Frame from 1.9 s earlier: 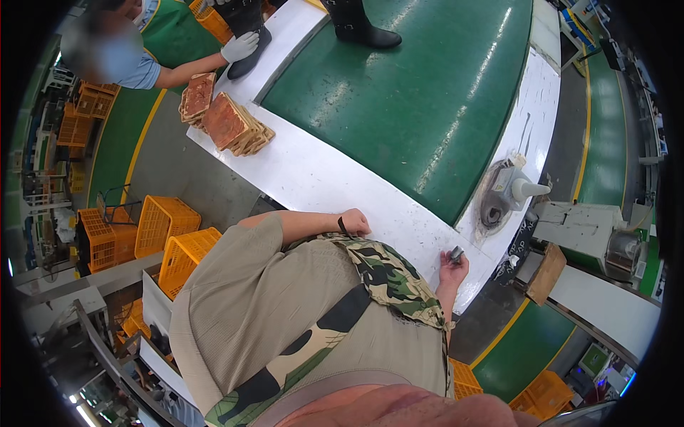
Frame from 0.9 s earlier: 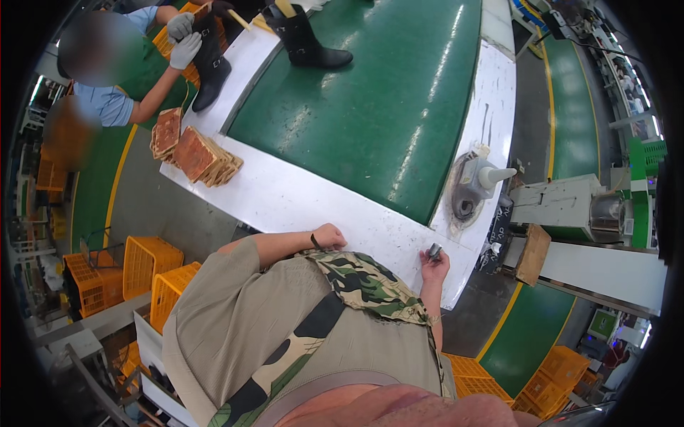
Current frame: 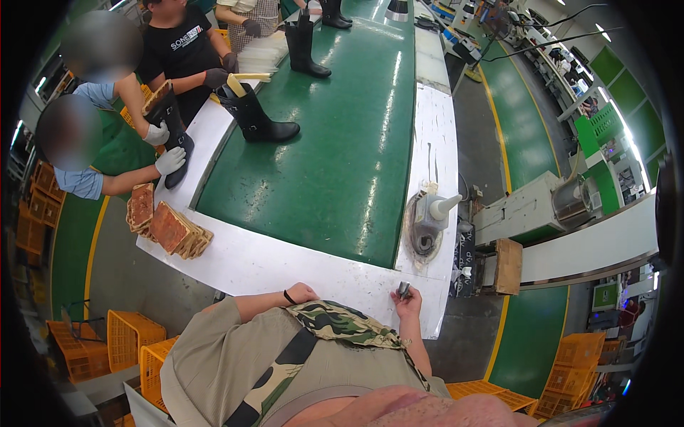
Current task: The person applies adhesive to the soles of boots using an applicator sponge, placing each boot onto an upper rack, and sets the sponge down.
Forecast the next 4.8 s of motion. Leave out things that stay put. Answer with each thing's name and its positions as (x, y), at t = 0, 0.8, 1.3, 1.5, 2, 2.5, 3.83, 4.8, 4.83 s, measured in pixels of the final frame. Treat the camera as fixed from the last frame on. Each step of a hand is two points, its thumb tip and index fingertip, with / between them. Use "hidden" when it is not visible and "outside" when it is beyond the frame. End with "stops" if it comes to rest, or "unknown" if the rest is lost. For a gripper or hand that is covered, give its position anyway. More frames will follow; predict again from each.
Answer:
left hand: (319, 298)/(314, 299) (317, 299)/(313, 300) (316, 298)/(312, 299) (316, 298)/(313, 299) (316, 298)/(313, 299) (316, 297)/(312, 297) outside (376, 271)/(385, 268) (359, 268)/(365, 269)

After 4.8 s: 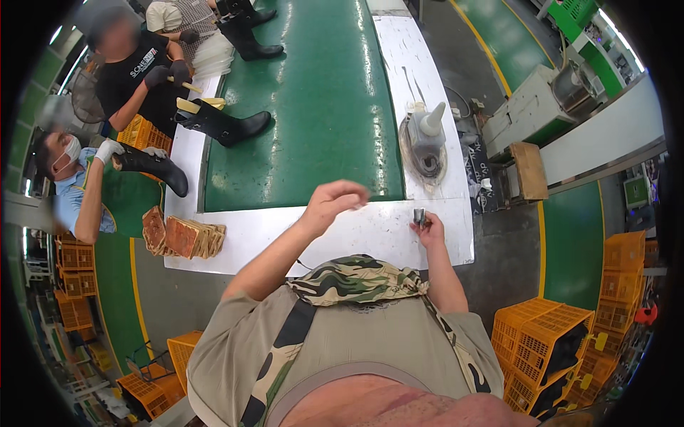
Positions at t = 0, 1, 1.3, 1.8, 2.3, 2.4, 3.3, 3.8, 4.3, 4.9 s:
yellow-handled adhesive applicator: (419, 218) (424, 217) (424, 217) (428, 215) (446, 176) (443, 169) (438, 163) (442, 167) (408, 143) (396, 150)
black buckled boot: (150, 164) (150, 164) (150, 164) (150, 164) (303, 161) (302, 162) (320, 160) (329, 167) (347, 190) (352, 201)
left hand: (353, 202)/(361, 201) (322, 248)/(321, 256) (322, 248)/(321, 256) (344, 233)/(344, 222) (323, 182)/(323, 177) (322, 181)/(321, 177) (315, 171)/(314, 157) (344, 184)/(336, 152) (384, 175)/(391, 154) (337, 171)/(365, 162)
right hand: (427, 213)/(424, 213) (430, 212)/(426, 214) (432, 212)/(427, 213) (433, 212)/(428, 211) (445, 174)/(448, 176) (443, 168)/(448, 169) (437, 165)/(443, 165) (443, 166)/(451, 169) (414, 143)/(416, 141) (400, 147)/(403, 143)

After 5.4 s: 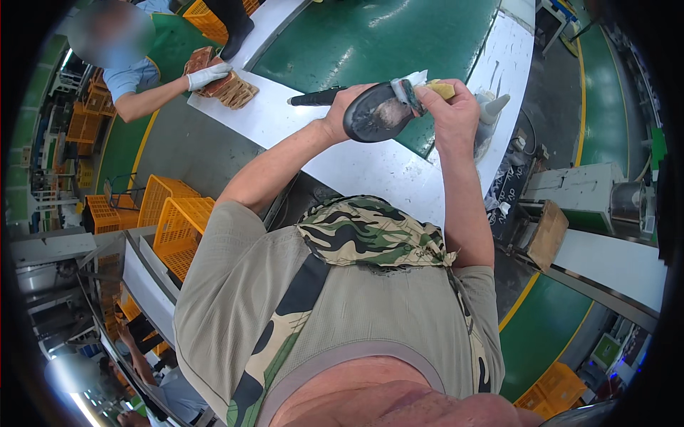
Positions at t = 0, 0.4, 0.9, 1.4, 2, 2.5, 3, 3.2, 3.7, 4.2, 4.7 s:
yellow-handled adhesive applicator: (418, 89) (400, 65) (392, 59) (395, 126) (372, 91) (388, 158) (394, 195) (398, 197) (396, 176) (380, 164) (395, 159)
black buckled boot: (372, 110) (376, 98) (360, 147) (355, 167) (358, 179) (358, 172) (354, 178) (352, 179) (348, 175) (342, 178) (335, 163)
left hand: (379, 98)/(399, 93) (375, 115)/(383, 99) (349, 161)/(377, 141) (343, 180)/(375, 145) (339, 195)/(371, 162) (339, 185)/(368, 157) (339, 183)/(368, 163) (337, 182)/(365, 162) (332, 178)/(359, 157) (331, 176)/(352, 153) (324, 171)/(336, 139)
right hand: (421, 86)/(428, 85) (403, 65)/(412, 62) (397, 64)/(410, 58) (400, 127)/(411, 121) (376, 101)/(388, 94) (393, 161)/(406, 156) (400, 198)/(411, 191) (405, 197)/(415, 190) (399, 177)/(409, 172) (384, 168)/(393, 161) (395, 160)/(404, 158)

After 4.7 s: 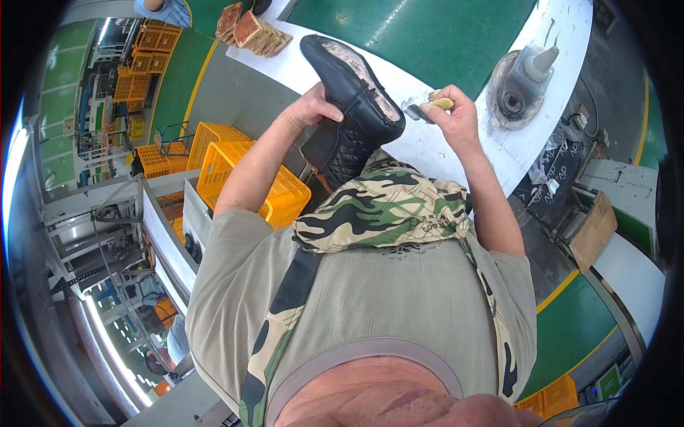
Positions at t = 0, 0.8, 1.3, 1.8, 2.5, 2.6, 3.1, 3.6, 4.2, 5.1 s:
yellow-handled adhesive applicator: (423, 109) (388, 63) (308, 94) (258, 145) (253, 162) (252, 165) (263, 84) (328, 48) (372, 49) (363, 73)
black buckled boot: (353, 110) (316, 109) (308, 130) (295, 145) (295, 154) (298, 152) (265, 148) (117, 263) (162, 313) (176, 337)
left hand: (342, 119)/(359, 85) (340, 113)/(337, 88) (309, 117)/(313, 98) (302, 137)/(289, 125) (298, 146)/(278, 138) (304, 147)/(286, 139) (281, 154)/(248, 143) (114, 262)/(110, 250) (174, 316)/(181, 315) (136, 307)/(136, 304)
right hand: (423, 110)/(434, 109) (387, 60)/(397, 63) (303, 90)/(313, 84) (256, 146)/(262, 137) (251, 159)/(255, 148) (254, 166)/(255, 154) (269, 84)/(270, 73) (332, 41)/(339, 34) (373, 42)/(379, 37) (358, 64)/(364, 59)

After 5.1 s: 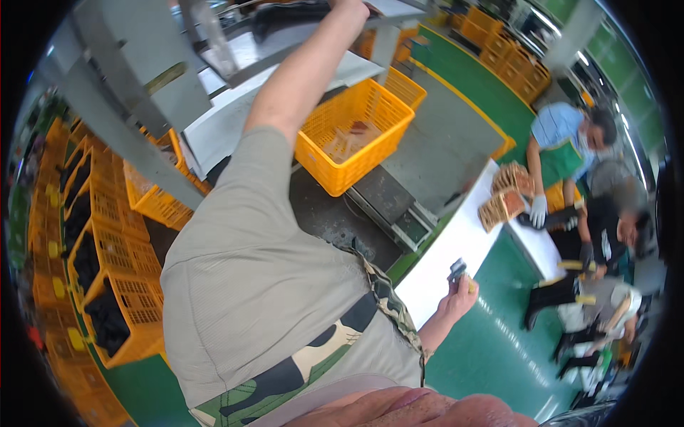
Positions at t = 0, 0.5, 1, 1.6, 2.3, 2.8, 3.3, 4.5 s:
yellow-handled adhesive applicator: (460, 273) (487, 315) (463, 374) (451, 394) (437, 401) (426, 405) (406, 386) (380, 404)
black buckled boot: (294, 16) (334, 25) hidden hidden hidden hidden hidden hidden
black buckled boot: (550, 219) (550, 219) (550, 219) (550, 219) (550, 219) (550, 219) (550, 219) (480, 327)
left hand: outside (426, 247)/(439, 242) (384, 293)/(395, 293) (380, 303)/(388, 304) (380, 304)/(386, 302) (390, 308)/(392, 309) (417, 307)/(424, 314) (486, 326)/(493, 331)
right hand: (467, 273)/(468, 276) (487, 327)/(484, 322) (457, 381)/(456, 384) (444, 395)/(440, 405) (431, 413)/(431, 408) (418, 414)/(419, 405) (401, 395)/(400, 389) (381, 404)/(375, 406)

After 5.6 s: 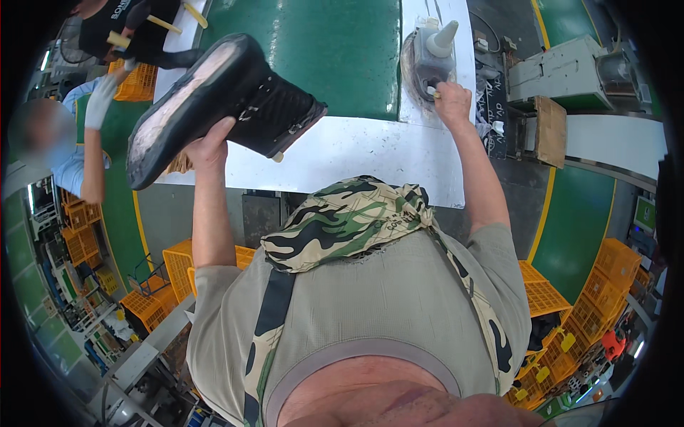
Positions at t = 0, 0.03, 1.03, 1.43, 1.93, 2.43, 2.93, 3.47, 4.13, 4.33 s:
yellow-handled adhesive applicator: (434, 92) (433, 92) (313, 67) (341, 36) (309, 79) (262, 88) (251, 84) (313, 153) (383, 175) (381, 157)
black buckled boot: (227, 105) (224, 105) (266, 122) (272, 122) (278, 122) (281, 115) (294, 170) (299, 175) (299, 186) (294, 189)
left hand: (230, 118)/(202, 89) (235, 118)/(205, 87) (280, 105)/(270, 70) (285, 107)/(267, 81) (299, 104)/(284, 76) (305, 111)/(295, 92) (301, 183)/(321, 137) (294, 201)/(312, 154) (297, 211)/(307, 162) (294, 216)/(297, 168)
right hand: (441, 94)/(440, 94) (442, 94)/(442, 94) (324, 65)/(329, 58) (346, 34)/(353, 30) (317, 79)/(326, 74) (271, 90)/(285, 75) (261, 78)/(268, 62) (327, 142)/(331, 128) (395, 167)/(401, 158) (392, 154)/(400, 147)

